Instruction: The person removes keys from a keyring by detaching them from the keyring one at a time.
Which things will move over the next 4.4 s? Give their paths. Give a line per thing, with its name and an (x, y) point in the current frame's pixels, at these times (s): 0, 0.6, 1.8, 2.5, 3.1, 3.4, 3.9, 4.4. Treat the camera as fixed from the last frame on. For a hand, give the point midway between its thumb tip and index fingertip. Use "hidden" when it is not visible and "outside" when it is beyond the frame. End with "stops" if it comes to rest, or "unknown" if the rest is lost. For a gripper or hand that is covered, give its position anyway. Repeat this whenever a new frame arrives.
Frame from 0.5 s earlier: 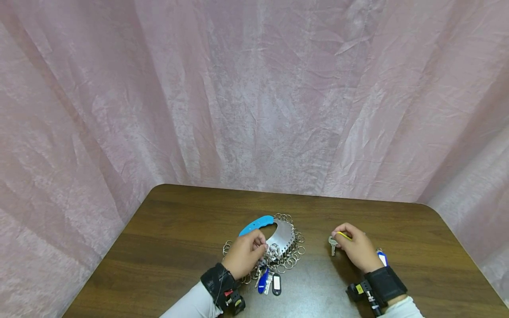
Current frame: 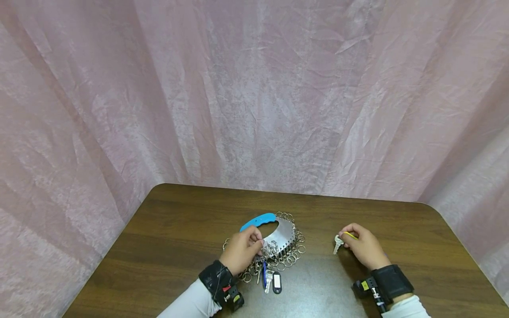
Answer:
left hand: (260, 241) (256, 239) (254, 252) (257, 251) (260, 251) (262, 252) (267, 251) (270, 255)
right hand: (337, 234) (337, 239) (336, 237) (334, 236) (316, 238) (303, 245) (285, 258) (273, 263)

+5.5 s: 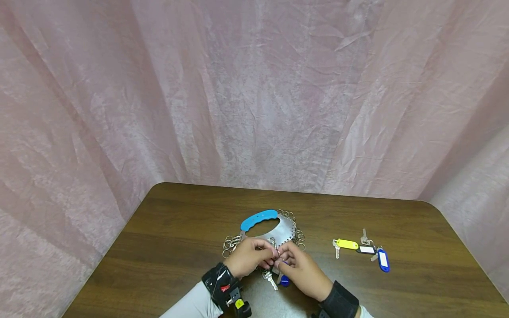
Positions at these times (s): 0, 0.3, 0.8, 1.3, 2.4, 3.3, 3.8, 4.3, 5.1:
key with blue tag: (283, 278) (289, 278) (287, 264) (291, 261) stops

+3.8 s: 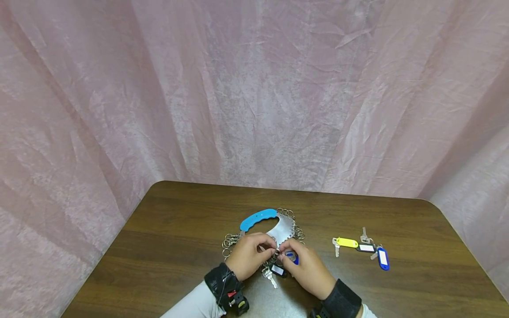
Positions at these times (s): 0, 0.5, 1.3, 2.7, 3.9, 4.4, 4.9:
key with blue tag: (292, 258) (291, 258) (290, 259) (290, 256) (287, 258) (284, 264) (282, 266)

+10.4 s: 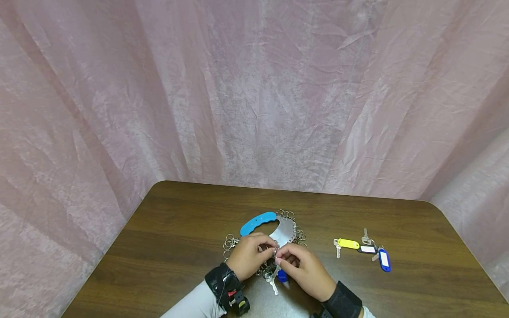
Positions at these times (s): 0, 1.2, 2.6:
key with blue tag: (281, 276) (281, 270) (293, 256)
left hand: (274, 248) (275, 252) (260, 241)
right hand: (274, 259) (278, 252) (293, 240)

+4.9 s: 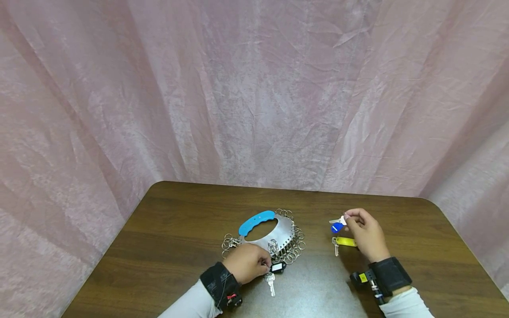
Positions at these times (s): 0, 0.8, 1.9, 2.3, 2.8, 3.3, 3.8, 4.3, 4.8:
left hand: (266, 268) (266, 268) (265, 263) (265, 262) (261, 261) (259, 258) stops
right hand: (342, 215) (347, 223) (346, 223) (329, 222) (290, 247) (272, 265) (271, 271) (274, 271) (275, 263)

